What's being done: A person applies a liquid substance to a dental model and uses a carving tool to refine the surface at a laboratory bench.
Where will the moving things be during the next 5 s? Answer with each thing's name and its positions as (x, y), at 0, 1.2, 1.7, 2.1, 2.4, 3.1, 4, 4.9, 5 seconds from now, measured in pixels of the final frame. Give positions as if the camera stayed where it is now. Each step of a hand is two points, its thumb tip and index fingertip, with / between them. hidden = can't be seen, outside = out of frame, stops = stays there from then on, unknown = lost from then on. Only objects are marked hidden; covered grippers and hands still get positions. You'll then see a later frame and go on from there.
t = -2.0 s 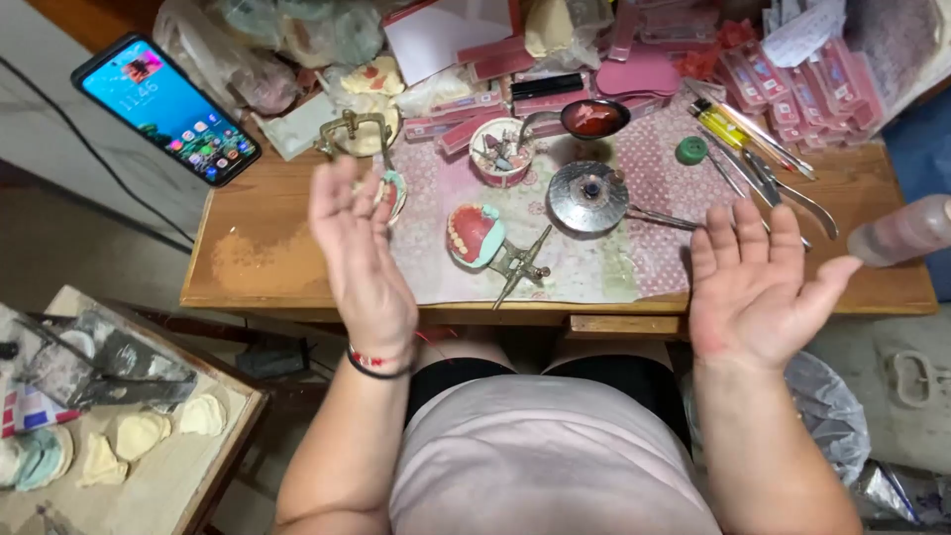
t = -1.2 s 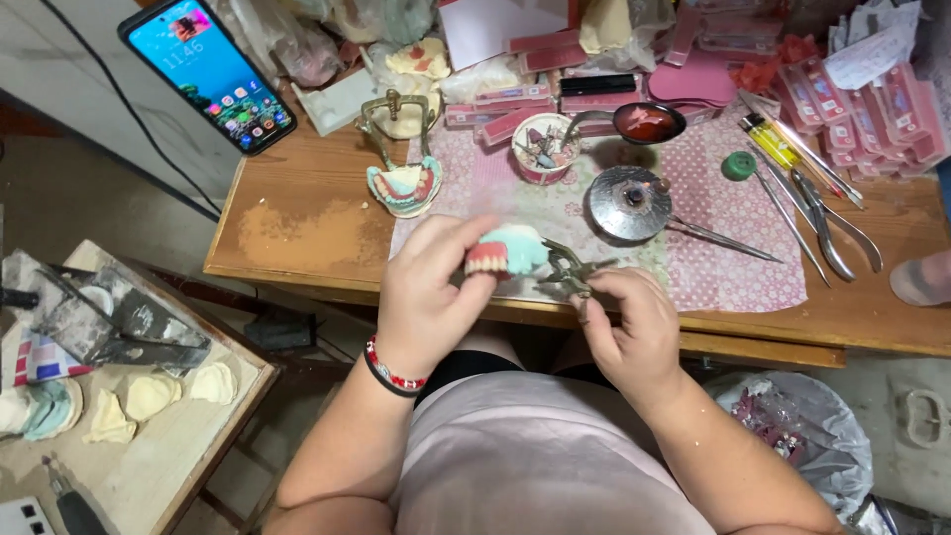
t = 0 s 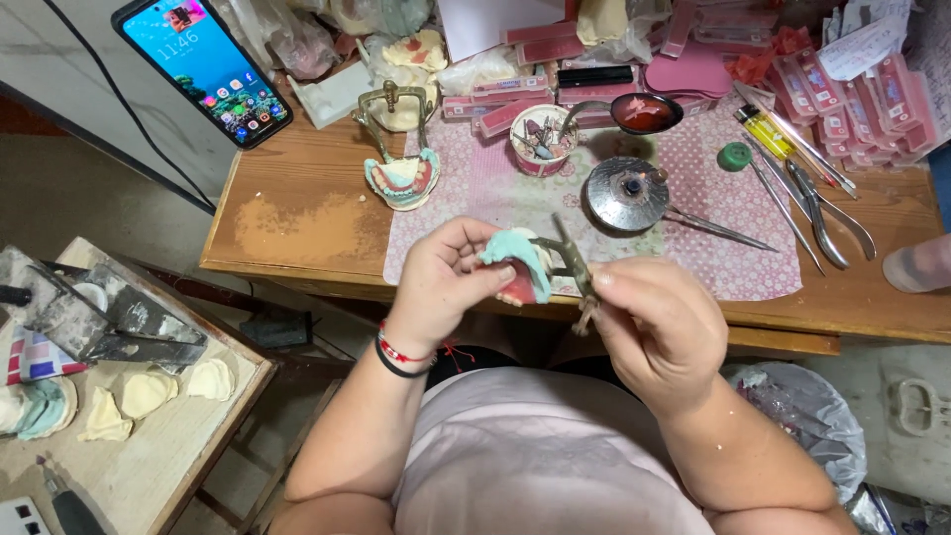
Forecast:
pink wax upper denture: (514, 287) (485, 197) (482, 161) (503, 163) (517, 177) (505, 177) (509, 184) (484, 173) (484, 173)
teal dental cast on brass articulator arm: (544, 263) (521, 251) (513, 251) stops
plastic squeeze-bottle alcohol torch: (921, 267) (921, 267) (921, 267) (874, 246) (630, 267) (555, 232) (563, 230) stops
left hand: (515, 272)/(507, 238) (473, 222)/(483, 203) (452, 178)/(462, 163) (485, 188)/(490, 157) (504, 207)/(498, 171) (497, 207)/(493, 169) (496, 213)/(491, 170) (458, 198)/(473, 169) (461, 200)/(475, 170)
right hand: (582, 291)/(588, 277) (560, 270)/(570, 239) (935, 270)/outside (827, 250)/(915, 238) (590, 293)/(653, 223) (526, 261)/(559, 195) (542, 243)/(568, 196) (543, 245)/(568, 201) (549, 240)/(574, 199)

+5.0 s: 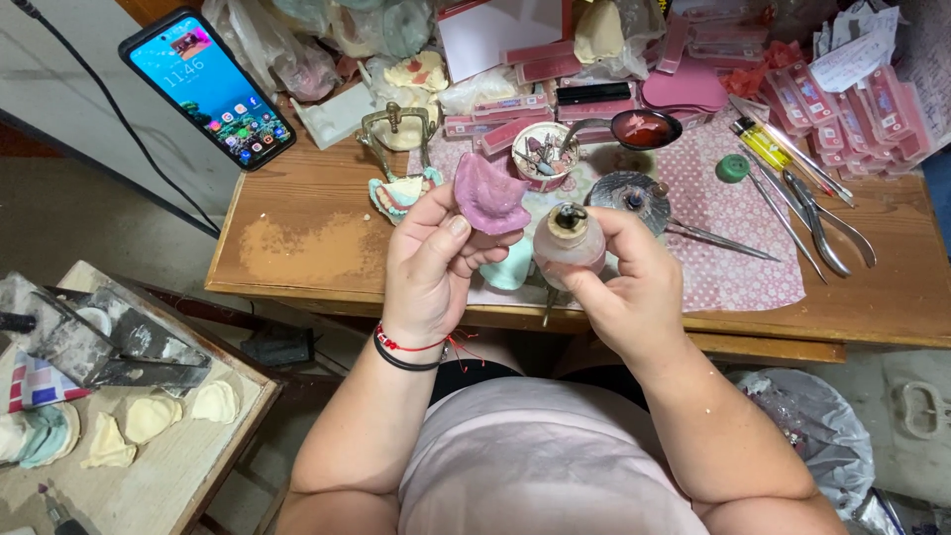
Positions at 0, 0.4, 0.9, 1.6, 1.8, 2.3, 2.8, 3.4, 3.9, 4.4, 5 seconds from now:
plastic squeeze-bottle alcohol torch: (569, 245) (562, 257) (556, 257) (573, 251) (559, 252) (560, 250) (568, 249) (588, 248) (594, 247) (602, 247) (561, 251)
right hand: (554, 258)/(578, 218) (549, 272)/(566, 235) (543, 266)/(556, 235) (559, 272)/(575, 227) (554, 270)/(568, 225) (554, 261)/(566, 226) (562, 256)/(575, 227) (568, 279)/(582, 221) (548, 280)/(583, 224) (565, 269)/(598, 221) (539, 287)/(569, 214)

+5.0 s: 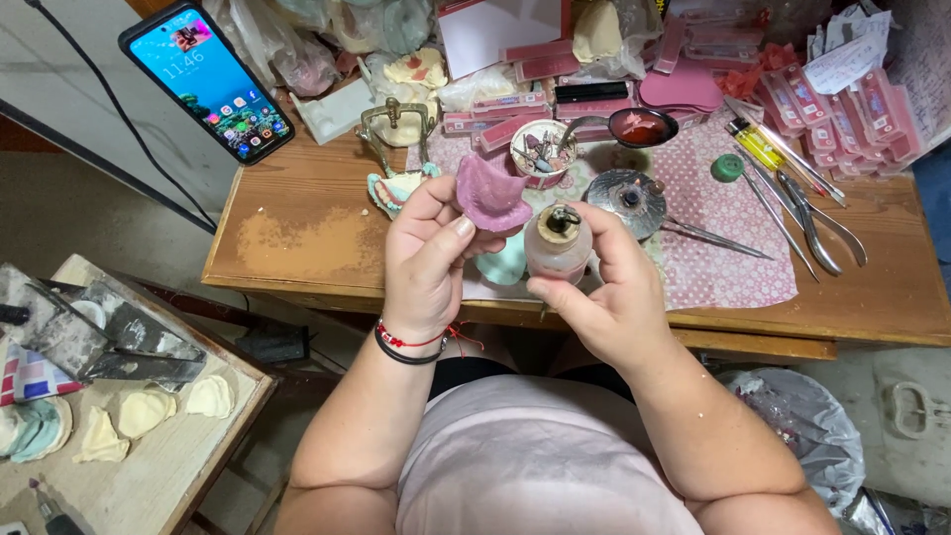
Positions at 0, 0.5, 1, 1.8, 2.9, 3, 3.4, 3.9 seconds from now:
left hand: (468, 218)/(472, 185) (466, 222)/(472, 186) (459, 220)/(470, 187) (478, 217)/(472, 181) (488, 224)/(478, 184) stops
right hand: (537, 281)/(567, 210) (545, 272)/(574, 216) (548, 272)/(574, 219) (521, 280)/(540, 231) (538, 273)/(557, 233) (543, 264)/(565, 221) (547, 252)/(572, 217) (547, 253)/(573, 215)

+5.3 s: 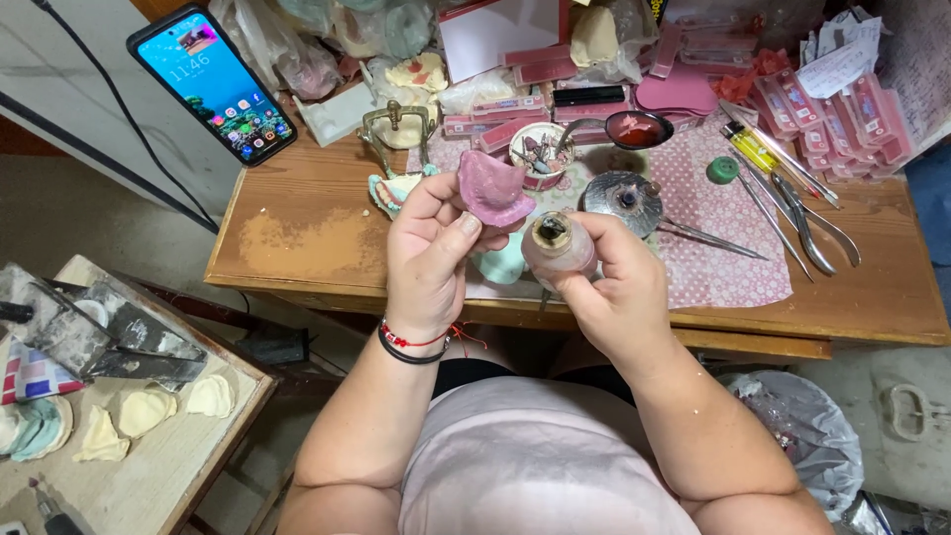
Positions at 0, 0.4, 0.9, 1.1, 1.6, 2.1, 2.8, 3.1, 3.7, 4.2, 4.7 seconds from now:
plastic squeeze-bottle alcohol torch: (559, 248) (544, 255) (553, 254) (556, 250) (573, 241) (577, 238) (562, 246) (569, 243) (551, 255) (602, 247) outside
left hand: (473, 214)/(471, 180) (484, 217)/(477, 180) (479, 213)/(475, 178) (476, 214)/(472, 178) (471, 220)/(472, 184) (468, 221)/(472, 185) (491, 230)/(481, 189) (491, 228)/(479, 187) (485, 218)/(478, 179) stops
right hand: (541, 257)/(560, 225) (528, 260)/(544, 229) (535, 263)/(552, 229) (541, 260)/(556, 230) (552, 251)/(573, 215) (558, 251)/(578, 217) (540, 254)/(564, 220) (544, 250)/(569, 216) (529, 262)/(551, 229) (575, 258)/(595, 226) (874, 262)/(927, 230)

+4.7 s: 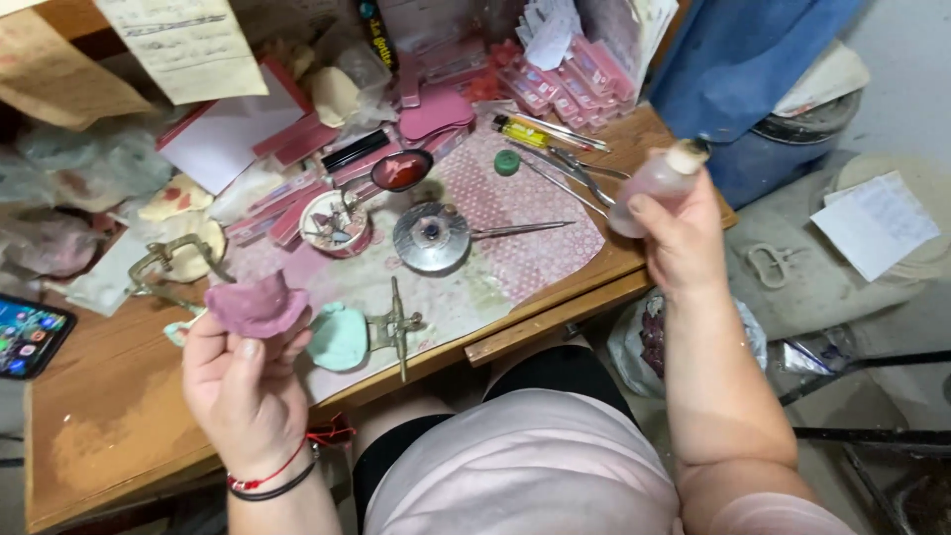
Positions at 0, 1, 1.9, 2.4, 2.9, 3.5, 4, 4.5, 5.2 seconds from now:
pink wax upper denture: (256, 306) (238, 315) (220, 326) (241, 343) (303, 347) (315, 342) (321, 340) (349, 372) (357, 376)
teal dental cast on brass articulator arm: (364, 333) (364, 333) (364, 333) (364, 333) (364, 333) (373, 329) (376, 327) (385, 327) (369, 320)
plastic squeeze-bottle alcohol torch: (655, 190) (667, 170) (624, 169) (525, 247) stops
left hand: (255, 337)/(240, 296) (238, 351)/(218, 308) (221, 364)/(202, 321) (243, 367)/(230, 350) (287, 369)/(300, 348) (289, 344)/(292, 311) (298, 342)/(305, 308) (342, 402)/(321, 320) (371, 405)/(325, 321)
right hand: (632, 202)/(658, 156) (654, 180)/(698, 156) (622, 191)/(656, 154) (669, 189)/(658, 192) (417, 312)/(418, 296) (397, 318)/(403, 296) (395, 330)/(408, 318) (398, 298)/(396, 287) (340, 312)/(336, 281)

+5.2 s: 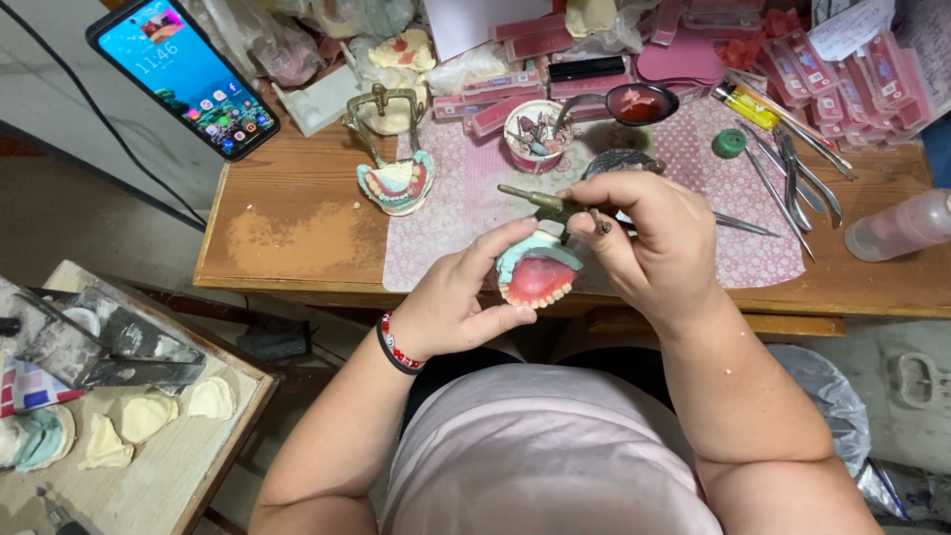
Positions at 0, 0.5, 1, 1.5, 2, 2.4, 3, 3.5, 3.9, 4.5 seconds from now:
pink wax upper denture: (538, 281) (537, 275) (550, 278) (557, 276) (556, 281) (557, 281) (562, 279) (565, 279) stops
teal dental cast on brass articulator arm: (547, 239) (542, 235) (556, 242) (566, 247) (567, 248) (567, 247) (569, 243) (572, 243) (573, 237) (575, 234)
left hand: (537, 312)/(533, 219) (529, 306)/(514, 228) (547, 306)/(536, 237) (555, 296)/(545, 243) (563, 296)/(552, 247) (565, 299)/(554, 246) (566, 299)/(552, 240) (569, 302)/(556, 241) (567, 301)/(554, 235) (570, 302)/(555, 232)
right hand: (569, 214)/(577, 184) (606, 251)/(596, 223) (586, 264)/(595, 230) (570, 265)/(570, 200) (571, 254)/(556, 221) (555, 273)/(551, 206) (555, 263)/(548, 217) (562, 274)/(557, 227) (550, 265)/(563, 241) (557, 268)/(569, 230)

